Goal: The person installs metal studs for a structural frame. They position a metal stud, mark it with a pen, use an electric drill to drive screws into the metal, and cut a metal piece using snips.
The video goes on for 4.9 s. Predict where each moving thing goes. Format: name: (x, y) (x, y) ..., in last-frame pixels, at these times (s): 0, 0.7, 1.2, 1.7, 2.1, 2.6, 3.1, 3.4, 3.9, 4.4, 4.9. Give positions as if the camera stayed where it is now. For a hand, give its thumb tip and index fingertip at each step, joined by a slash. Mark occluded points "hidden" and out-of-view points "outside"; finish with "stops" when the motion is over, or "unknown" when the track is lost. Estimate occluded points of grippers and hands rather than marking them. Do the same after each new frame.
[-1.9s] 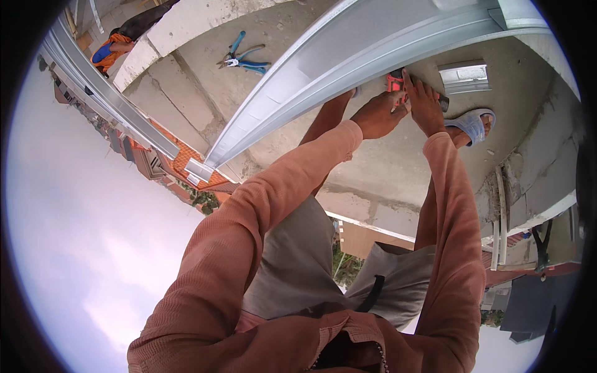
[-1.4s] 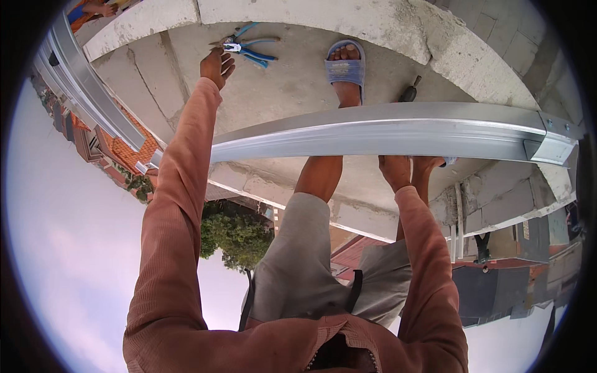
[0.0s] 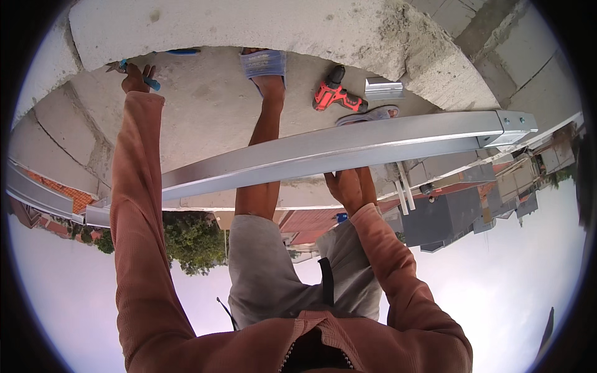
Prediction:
blue-handled tin snips: (133, 73) (47, 163) (426, 241) (422, 239) (422, 223) (413, 235) (421, 234) (417, 235) (416, 242) (425, 240) (426, 236)
long metal stud: (312, 154) (312, 154) (312, 154) (312, 154) (326, 137) (283, 101) (306, 130) (297, 129) (267, 157) (305, 150) (315, 137)
left hand: (135, 59)/(140, 63) (54, 180)/(61, 180) (415, 262)/(409, 258) (419, 255)/(418, 241) (363, 156)/(327, 116) (314, 126)/(297, 56) (332, 143)/(324, 114) (320, 140)/(316, 123) (332, 143)/(329, 129) (334, 151)/(349, 120) (331, 165)/(331, 116)
right hand: (325, 168)/(329, 157) (363, 217)/(376, 197) (435, 277)/(428, 232) (421, 269)/(406, 247) (416, 245)/(408, 228) (410, 252)/(399, 238) (414, 255)/(403, 238) (412, 255)/(400, 237) (419, 257)/(402, 236) (422, 258)/(409, 236) (420, 255)/(410, 234)

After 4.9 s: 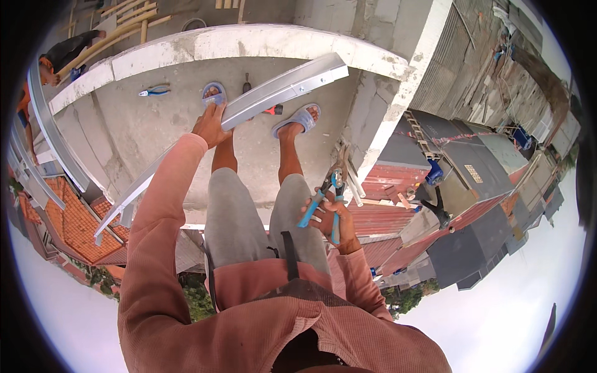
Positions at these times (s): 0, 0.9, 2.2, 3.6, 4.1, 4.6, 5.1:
blue-handled tin snips: (332, 185) (322, 189) (322, 190) (316, 189) (309, 187) (307, 136) (315, 137)
long metal stud: (220, 121) (205, 108) (192, 87) (194, 83) (197, 84) (205, 80) (205, 80)
left hand: (229, 135)/(224, 104) (207, 102)/(202, 105) (201, 74)/(191, 84) (204, 76)/(181, 63) (200, 81)/(170, 66) (293, 107)/(284, 82) (299, 93)/(292, 85)
right hand: (328, 204)/(318, 189) (317, 207)/(307, 194) (317, 209)/(305, 196) (311, 207)/(301, 194) (309, 194)/(292, 194) (300, 135)/(297, 135) (310, 136)/(302, 138)

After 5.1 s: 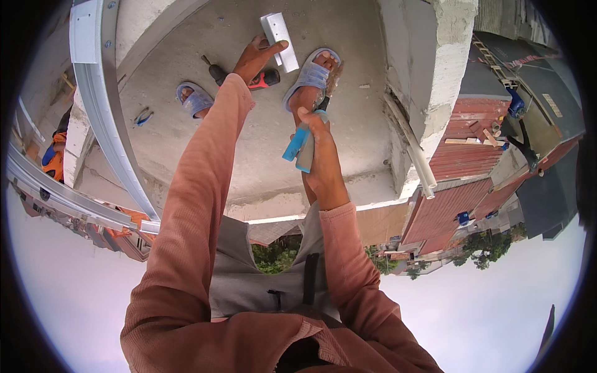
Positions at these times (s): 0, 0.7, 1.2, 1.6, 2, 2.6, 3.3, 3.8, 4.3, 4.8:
blue-handled tin snips: (320, 110) (330, 28) stops
long metal stud: (104, 117) (104, 117) (104, 117) (104, 117) (104, 117) (130, 189) (123, 126) (103, 128) (96, 133) (89, 150)
short metal channel piece: (280, 42) (232, 62) (237, 87) (243, 114) (226, 149) (199, 206) (237, 204) (262, 199) (250, 197) (251, 196)
left hand: (283, 45)/(275, 37) (222, 67)/(235, 53) (220, 95)/(241, 71) (235, 135)/(244, 90) (171, 170)/(210, 134) (148, 164)/(121, 166) (139, 145)/(113, 114) (119, 154)/(103, 120) (114, 158)/(103, 130) (106, 167)/(100, 138)
right hand: (306, 114)/(307, 114) (321, 53)/(351, 30) (317, 52)/(305, 57) (241, 160)/(264, 94) (220, 188)/(244, 128) (189, 234)/(223, 191) (219, 235)/(256, 189) (241, 231)/(273, 184) (232, 230)/(266, 185) (232, 231)/(267, 186)

